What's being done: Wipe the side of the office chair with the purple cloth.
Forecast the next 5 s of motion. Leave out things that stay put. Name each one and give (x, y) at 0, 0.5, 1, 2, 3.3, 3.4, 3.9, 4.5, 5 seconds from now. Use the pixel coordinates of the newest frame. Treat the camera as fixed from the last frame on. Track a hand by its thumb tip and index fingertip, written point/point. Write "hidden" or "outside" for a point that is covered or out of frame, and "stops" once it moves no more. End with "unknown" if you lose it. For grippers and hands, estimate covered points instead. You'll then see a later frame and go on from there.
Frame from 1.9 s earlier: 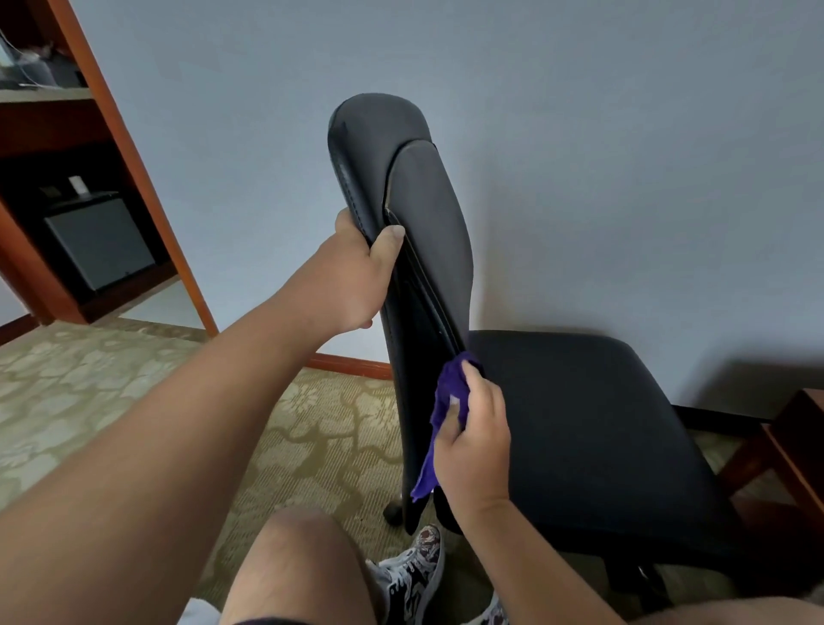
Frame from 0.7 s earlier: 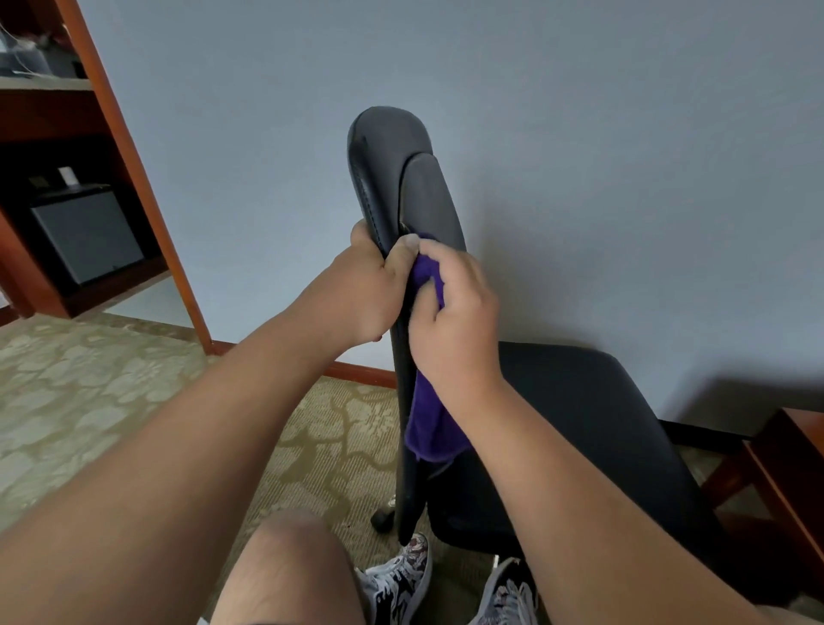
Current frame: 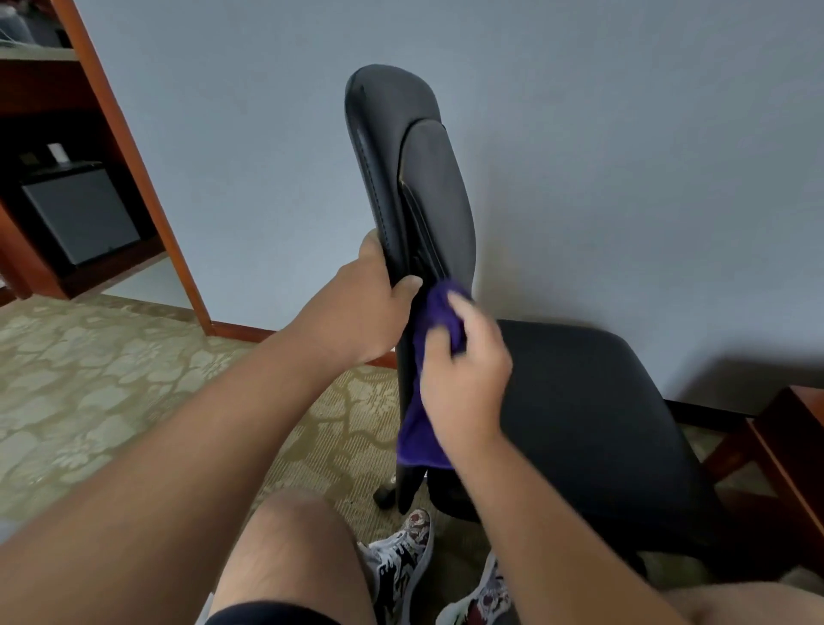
purple cloth: (422, 380) (457, 428) (426, 479) (453, 454) (420, 316) (417, 310) (417, 283) (408, 269) (423, 272)
black office chair: (483, 354) (480, 356) (482, 359) (480, 353) (479, 326) (479, 324) (469, 309) (461, 305) (457, 305)
left hand: (414, 269)/(399, 248) (416, 270)/(395, 246) (417, 272)/(391, 242) (419, 276)/(390, 236) (397, 262)/(386, 229) (397, 257)/(388, 225) (387, 149)/(385, 164) (347, 78)/(346, 52) (347, 83)/(353, 59)
right hand: (446, 327)/(448, 294) (460, 427)/(462, 406) (437, 469)/(438, 454) (482, 427)/(482, 410) (426, 278)/(432, 256) (424, 256)/(427, 230) (399, 164)/(386, 154) (377, 173)/(376, 164) (388, 153)/(383, 172)

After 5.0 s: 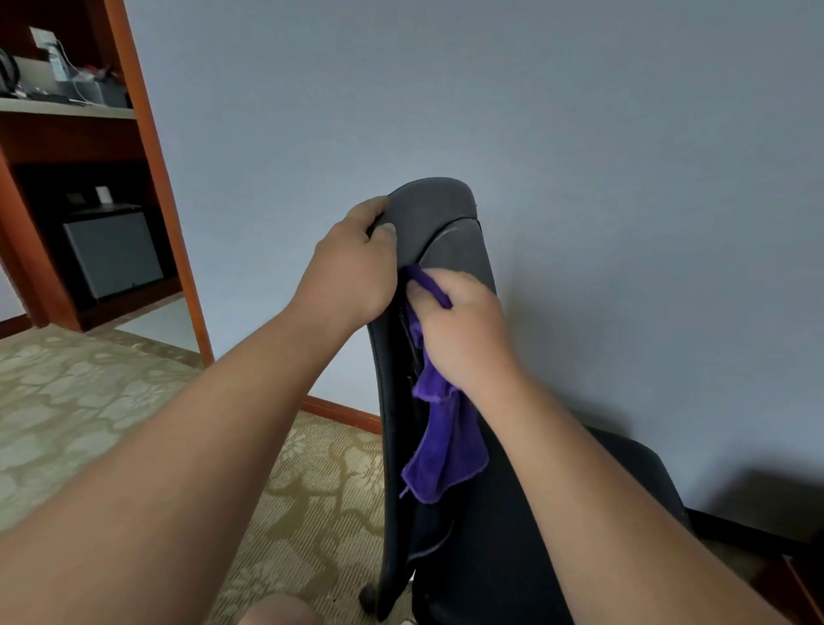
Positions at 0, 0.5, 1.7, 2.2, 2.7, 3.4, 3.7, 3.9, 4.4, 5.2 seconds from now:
purple cloth: (440, 406) (438, 397) (465, 330) (446, 391) (441, 395) (431, 361) (469, 445) (480, 422) (459, 343) (452, 317)
black office chair: (474, 448) (470, 452) (467, 419) (482, 438) (474, 434) (500, 441) (502, 450) (494, 438) (446, 385) (438, 370)
left hand: (381, 221)/(389, 194) (382, 224)/(386, 194) (380, 223)/(378, 191) (379, 224)/(377, 194) (377, 225)/(371, 192) (393, 225)/(383, 192) (418, 212)/(417, 241) (435, 186)/(421, 205) (413, 192)/(401, 203) (411, 192)/(402, 204)
right hand: (414, 283)/(407, 298) (419, 266)/(415, 291) (435, 230)/(436, 249) (416, 279)/(420, 312) (414, 267)/(415, 290) (422, 278)/(429, 310) (435, 310)/(426, 324) (434, 285)/(437, 277) (436, 227)/(435, 234) (437, 231)/(431, 230)

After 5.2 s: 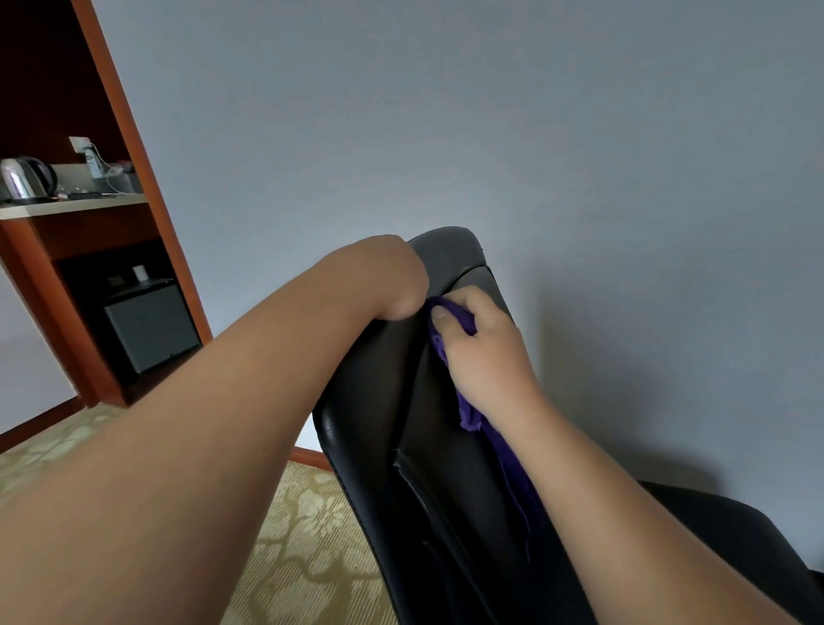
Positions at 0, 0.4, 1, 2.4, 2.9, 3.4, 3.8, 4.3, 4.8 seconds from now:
purple cloth: (474, 415) (500, 364) (481, 365) (499, 329) (476, 341) (499, 344) (500, 334) (470, 366) (489, 363)
black office chair: (463, 496) (448, 467) (448, 462) (426, 407) (436, 426) (433, 425) (427, 418) (450, 442) (443, 443)
left hand: (398, 264)/(393, 276) (392, 268)/(388, 284) (388, 272)/(389, 279) (405, 256)/(407, 262) stops
right hand: (440, 304)/(432, 304) (461, 263)/(459, 271) (443, 279)/(445, 289) (479, 260)/(473, 267) (459, 273)/(449, 274) (465, 259)/(467, 263) (484, 268)/(476, 277) (448, 291)/(436, 297) (461, 265)/(450, 266)

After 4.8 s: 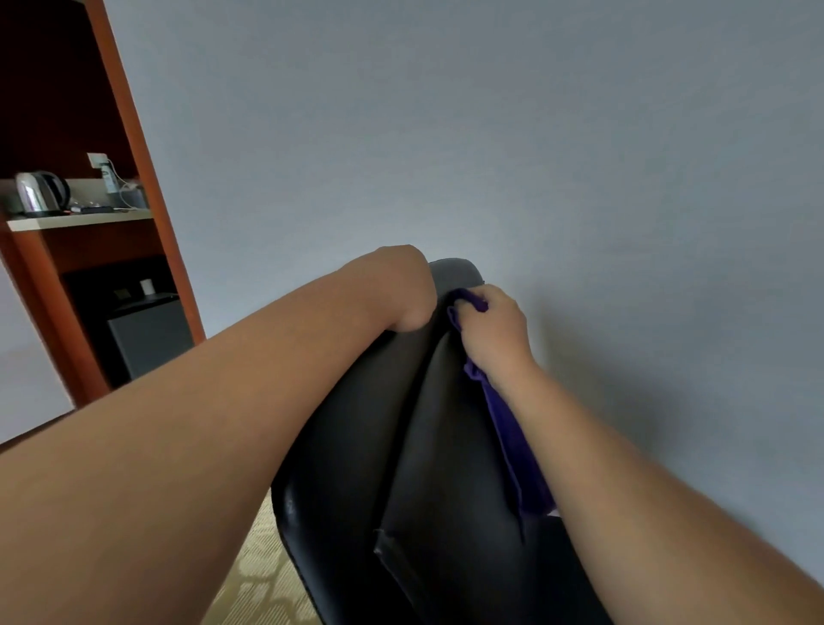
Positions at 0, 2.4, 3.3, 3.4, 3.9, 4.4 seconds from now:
black office chair: (444, 509) outside hidden hidden hidden hidden
left hand: (406, 285)/(409, 296) (661, 330)/(653, 279) (503, 436)/(505, 416) (539, 487)/(518, 449) unknown

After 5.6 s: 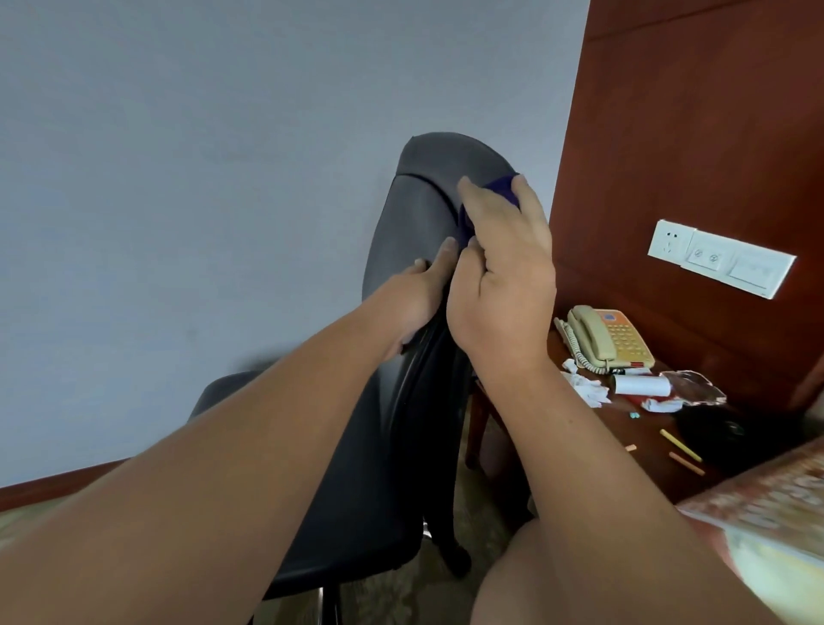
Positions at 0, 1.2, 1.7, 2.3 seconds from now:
purple cloth: (496, 200) (497, 279) (480, 321) (449, 380)
black office chair: (386, 399) (401, 362) (390, 353) (347, 362)
left hand: (462, 242)/(439, 264) (452, 282)/(442, 249) (450, 278)/(442, 245) (393, 397)/(399, 360)
right hand: (484, 240)/(478, 194) (484, 308)/(487, 274) (472, 350)/(477, 318) (443, 398)/(444, 375)

